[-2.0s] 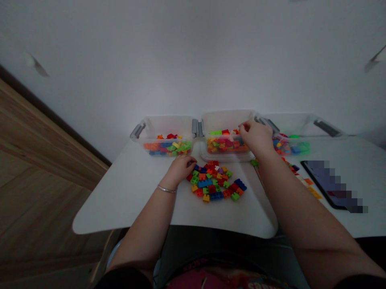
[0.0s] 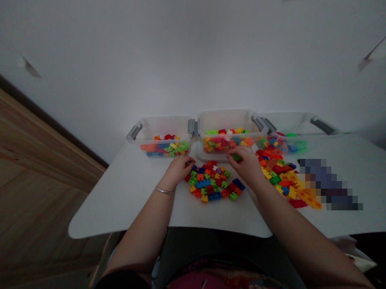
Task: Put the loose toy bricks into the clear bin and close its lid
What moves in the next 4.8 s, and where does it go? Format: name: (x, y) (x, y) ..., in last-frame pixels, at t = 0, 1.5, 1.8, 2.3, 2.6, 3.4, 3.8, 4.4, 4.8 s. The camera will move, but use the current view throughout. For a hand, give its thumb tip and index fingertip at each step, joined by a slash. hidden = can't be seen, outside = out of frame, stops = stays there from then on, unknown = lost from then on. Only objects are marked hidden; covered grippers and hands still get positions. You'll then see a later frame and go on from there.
bunch of green and yellow bricks: (237, 157) (222, 167) (222, 167) (222, 167) hidden hidden hidden hidden hidden
bunch of orange, red and green bricks: (265, 159) (257, 159) (256, 158) (247, 161) (230, 167) (232, 171) stops
right hand: (229, 156)/(227, 156) (250, 162)/(257, 156) (250, 161)/(257, 155) (241, 161)/(241, 155) (225, 165)/(223, 160) (254, 157)/(253, 150) (255, 158)/(257, 153) (254, 160)/(259, 155) (255, 158)/(258, 156)

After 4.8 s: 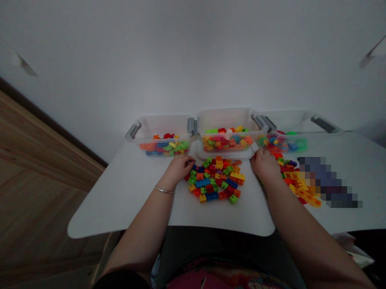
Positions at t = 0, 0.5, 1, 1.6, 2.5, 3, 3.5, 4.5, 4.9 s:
bunch of red and orange bricks: (256, 158) (264, 150) (227, 158) (231, 163) (231, 163) (231, 163) hidden hidden hidden
dark blue brick: hidden hidden (261, 178) (261, 178) (254, 164) (259, 159) (212, 167) (222, 171) (222, 172)
right hand: (255, 156)/(257, 154) (257, 146)/(259, 143) (222, 156)/(219, 155) (252, 175)/(258, 163) (248, 162)/(250, 163) (250, 154)/(247, 158) (207, 168)/(207, 166) (219, 171)/(218, 164) (226, 176)/(222, 169)

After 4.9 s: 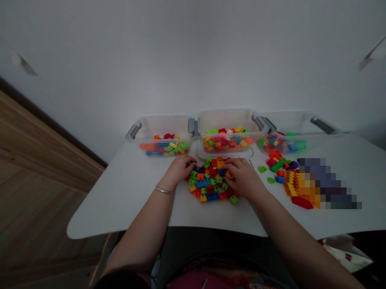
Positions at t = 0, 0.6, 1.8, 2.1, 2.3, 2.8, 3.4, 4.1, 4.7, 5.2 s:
small lime green brick: (271, 180) (271, 180) (271, 180) (271, 180) (271, 180) (269, 179) (267, 177) (263, 172) (223, 173) (222, 175)
left hand: (194, 164)/(196, 163) (194, 164)/(196, 164) (194, 164)/(196, 164) (194, 164)/(197, 164) (194, 164)/(197, 164) (194, 164)/(196, 164) (194, 163)/(196, 164) (194, 163)/(197, 163) (205, 168)/(206, 165) (221, 177)/(220, 174)
right hand: (226, 177)/(222, 169) (233, 163)/(231, 155) (243, 144)/(240, 140) (227, 177)/(224, 173) (225, 184)/(221, 178) (255, 174)/(254, 167) (267, 177)/(262, 169) (260, 174)/(257, 172) (226, 175)/(225, 174) (225, 177)/(224, 177)

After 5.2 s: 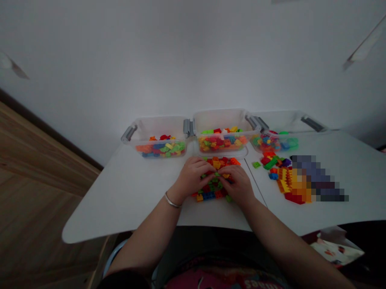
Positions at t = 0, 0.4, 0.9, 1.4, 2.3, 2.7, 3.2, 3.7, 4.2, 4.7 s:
small lime green brick: (217, 173) (188, 144) (162, 134) hidden hidden hidden hidden hidden hidden hidden
bunch of orange and dark green bricks: (270, 159) (270, 159) (270, 159) (270, 159) (257, 159) (252, 159) (250, 161) (238, 169) (243, 172) (243, 172)
bunch of red, blue and yellow bricks: hidden hidden hidden hidden hidden hidden (279, 171) (279, 171) (269, 168) (262, 165)
left hand: (216, 176)/(215, 173) (185, 148)/(184, 148) (163, 137)/(160, 136) (163, 139)/(157, 133) (169, 147)/(174, 146) (184, 153)/(191, 154) (202, 161)/(207, 159) stops
right hand: (220, 175)/(219, 175) (225, 172)/(224, 169) (224, 173)/(222, 172) (227, 171)/(225, 168) (252, 163)/(254, 159) (251, 162)/(250, 156) (246, 162)/(245, 155) (231, 167)/(230, 159) (256, 160)/(265, 149) (259, 163)/(264, 160)

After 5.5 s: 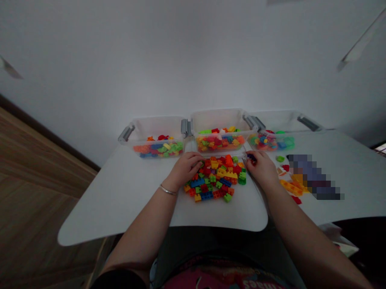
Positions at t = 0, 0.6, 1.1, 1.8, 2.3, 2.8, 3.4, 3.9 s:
bunch of red, blue and yellow bricks: (252, 160) (251, 163) (253, 169) (253, 169) hidden hidden hidden hidden
purple toy piece: (251, 157) (244, 154) (251, 127) (242, 134) (237, 138) (237, 138) (237, 138) hidden
small lime green brick: hidden hidden hidden hidden hidden (243, 175) (243, 171) (250, 157)
right hand: (249, 159)/(246, 153) (243, 158)/(242, 150) (248, 132)/(255, 121) (240, 127)/(240, 120) (242, 171)/(241, 161) (241, 177)/(243, 170) (241, 174)/(241, 170) (248, 161)/(250, 154)

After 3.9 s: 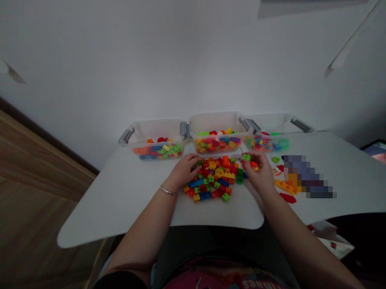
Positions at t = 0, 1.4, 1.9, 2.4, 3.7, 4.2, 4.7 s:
small orange brick: hidden hidden (225, 160) (226, 161) (240, 121) hidden hidden
left hand: (200, 167)/(205, 160) (200, 168)/(205, 164) (200, 163)/(204, 158) (201, 172)/(201, 163) (195, 171)/(198, 162) stops
right hand: (244, 161)/(246, 155) (238, 153)/(238, 147) (227, 167)/(226, 155) (228, 167)/(226, 156) (239, 125)/(244, 119) (233, 130)/(233, 131) (252, 134)/(249, 128)

